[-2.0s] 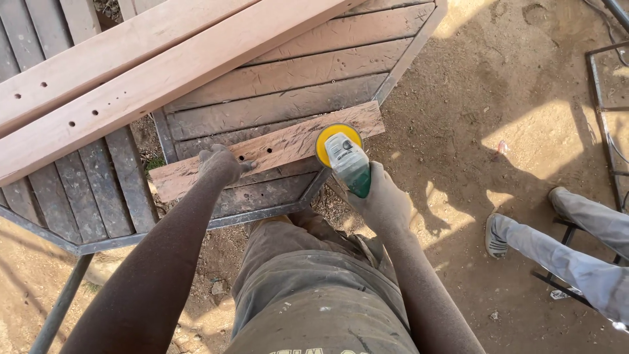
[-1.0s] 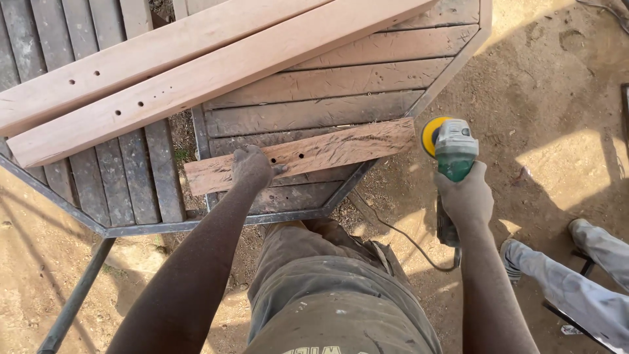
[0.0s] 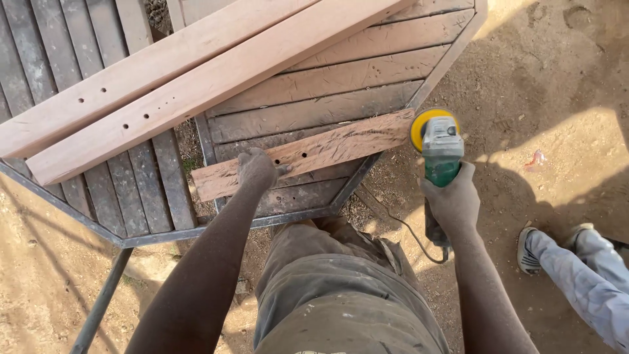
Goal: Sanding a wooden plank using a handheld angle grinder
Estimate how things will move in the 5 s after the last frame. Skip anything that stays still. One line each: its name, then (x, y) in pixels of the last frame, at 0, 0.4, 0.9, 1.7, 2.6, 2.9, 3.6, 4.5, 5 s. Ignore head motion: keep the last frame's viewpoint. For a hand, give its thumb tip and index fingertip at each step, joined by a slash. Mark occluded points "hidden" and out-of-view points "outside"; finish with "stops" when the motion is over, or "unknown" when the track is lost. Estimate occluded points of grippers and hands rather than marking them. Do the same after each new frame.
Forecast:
green angle grinder with yellow disc: (441, 161) (329, 188) (394, 177) (380, 161) (282, 181) (339, 174) (269, 184) (227, 206) (216, 215)
short wooden plank with drilled holes: (304, 154) (304, 156) (304, 157) (305, 155) (294, 160) (291, 160) (290, 161) (291, 162) (295, 160)
left hand: (274, 173)/(255, 160) (258, 177)/(251, 172) (211, 200)/(208, 171) (213, 199)/(208, 167) (196, 211)/(198, 191) (191, 217)/(198, 192) (197, 223)/(205, 190) (171, 199)/(205, 191) (175, 202)/(207, 191)
right hand: (422, 183)/(453, 168) (330, 216)/(349, 186) (373, 194)/(403, 188) (366, 184)/(391, 170) (271, 209)/(302, 191) (315, 192)/(347, 187) (257, 211)/(284, 193) (229, 238)/(245, 207) (220, 243)/(234, 211)

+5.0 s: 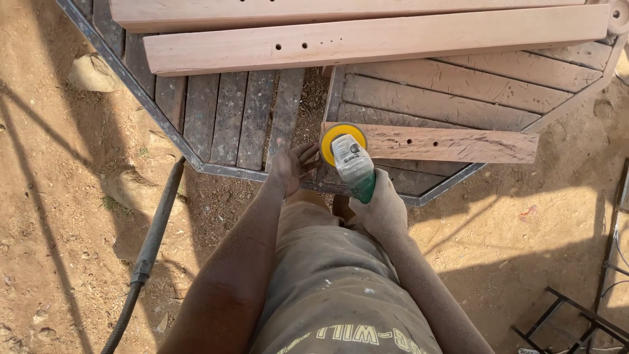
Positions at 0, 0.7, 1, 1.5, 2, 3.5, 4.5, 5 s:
green angle grinder with yellow disc: (356, 170) (428, 174) (444, 184) (395, 177) (469, 180) (522, 173) (539, 188) (527, 198)
short wooden plank with drilled holes: (430, 144) (430, 142) (431, 143) (434, 141) (432, 141) (438, 141) (444, 143) (435, 143)
left hand: (283, 142)/(313, 142) (331, 148)/(320, 141) (312, 137)/(310, 153) (295, 128)/(315, 139) (336, 150)/(322, 148) (429, 142)/(391, 136) (435, 142)/(399, 141) (426, 137)/(390, 140)
right hand: (355, 199)/(374, 172) (408, 195)/(438, 185) (419, 201)/(448, 196) (385, 205)/(410, 184) (442, 197)/(473, 189) (508, 190)/(519, 187) (529, 209)/(539, 201) (521, 223)/(530, 210)

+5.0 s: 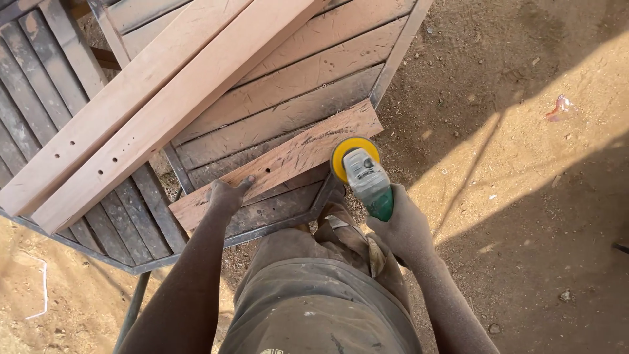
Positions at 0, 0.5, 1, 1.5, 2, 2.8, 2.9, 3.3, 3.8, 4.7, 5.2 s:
green angle grinder with yellow disc: (371, 185) (340, 184) (400, 167) (254, 216) (363, 164) (274, 190) (299, 184) (204, 217) (201, 229) (295, 203) (249, 215)
short wooden plank with drilled holes: (277, 165) (277, 166) (271, 167) (263, 174) (268, 172) (252, 179) (258, 176) (262, 173) (262, 174) (270, 170) (275, 166)
left hand: (251, 174)/(229, 190) (223, 180)/(230, 178) (240, 181)/(227, 185) (189, 226)/(167, 203) (185, 214)/(179, 202) (124, 218)/(171, 211) (127, 216)/(176, 208) (133, 225)/(180, 213) (138, 234)/(188, 216) (148, 228)/(188, 214) (186, 208)/(192, 204)
right hand: (366, 220)/(386, 193) (335, 218)/(358, 187) (384, 195)/(410, 178) (260, 250)/(274, 215) (347, 184)/(376, 173) (265, 221)/(292, 201) (286, 212)/(313, 200) (208, 246)/(222, 215) (210, 258)/(217, 225) (288, 232)/(308, 211) (254, 245)/(266, 212)

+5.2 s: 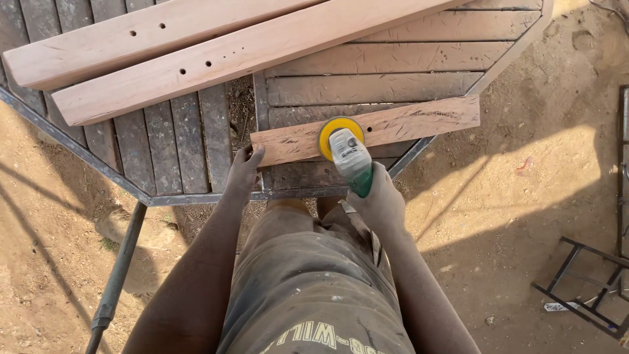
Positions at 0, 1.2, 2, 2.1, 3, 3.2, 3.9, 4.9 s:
green angle grinder with yellow disc: (354, 164) (465, 152) (514, 174) (524, 171) (452, 155) (432, 156) (324, 156) (319, 147)
short wooden plank with drilled holes: (367, 130) (364, 131) (364, 146) (365, 150) (404, 121) (402, 123) (400, 120) (398, 119)
left hand: (261, 144)/(252, 145) (340, 150)/(341, 117) (350, 166)/(346, 140) (356, 174)/(353, 129) (267, 132)/(276, 128) (263, 130)/(280, 127) (252, 124)/(287, 121) (251, 121)/(290, 122)
right hand: (352, 195)/(372, 166) (460, 180)/(477, 159) (497, 183)/(513, 178) (500, 179)/(520, 176) (426, 173)/(439, 169) (405, 167)/(423, 165) (317, 184)/(341, 165) (311, 175)/(333, 157)

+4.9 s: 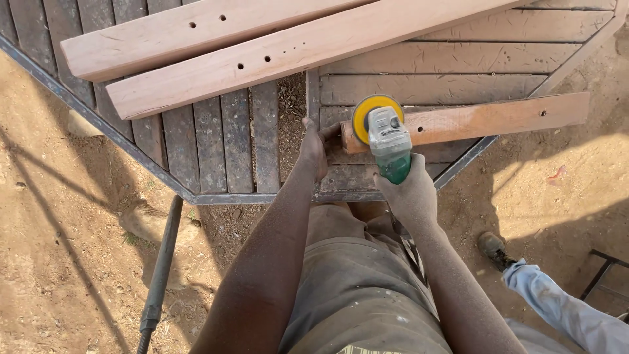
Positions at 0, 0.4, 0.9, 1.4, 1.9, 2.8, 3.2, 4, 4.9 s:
green angle grinder with yellow disc: (390, 149) (378, 155) (452, 160) (469, 154) (386, 163) (451, 176) (396, 166) (403, 170) (418, 146)
right hand: (382, 179)/(403, 161) (369, 183)/(395, 163) (425, 178)/(451, 185) (443, 172)/(468, 179) (382, 194)/(405, 173) (426, 199)/(459, 192) (391, 199)/(416, 179) (395, 202)/(421, 180) (406, 175)/(433, 161)

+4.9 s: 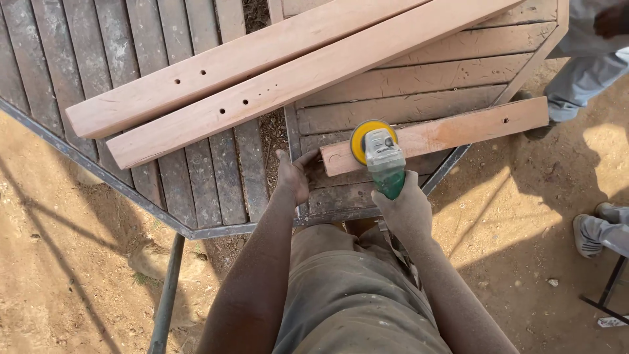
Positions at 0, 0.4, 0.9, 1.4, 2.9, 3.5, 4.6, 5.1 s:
green angle grinder with yellow disc: (386, 165) (370, 165) (514, 149) (404, 175) (492, 166) (494, 144) (520, 143) (566, 146)
left hand: (275, 151)/(318, 149) (285, 148)/(319, 148) (320, 150)/(323, 150) (321, 148)/(321, 150) (319, 146)/(312, 157) (345, 154)/(323, 162) (382, 157)/(338, 157) (385, 154)/(341, 157)
right hand: (378, 193)/(402, 177) (369, 196)/(390, 173) (490, 163)/(519, 167) (401, 205)/(426, 181) (470, 188)/(493, 182) (482, 172)/(507, 158) (513, 172)/(533, 152) (548, 172)/(571, 160)

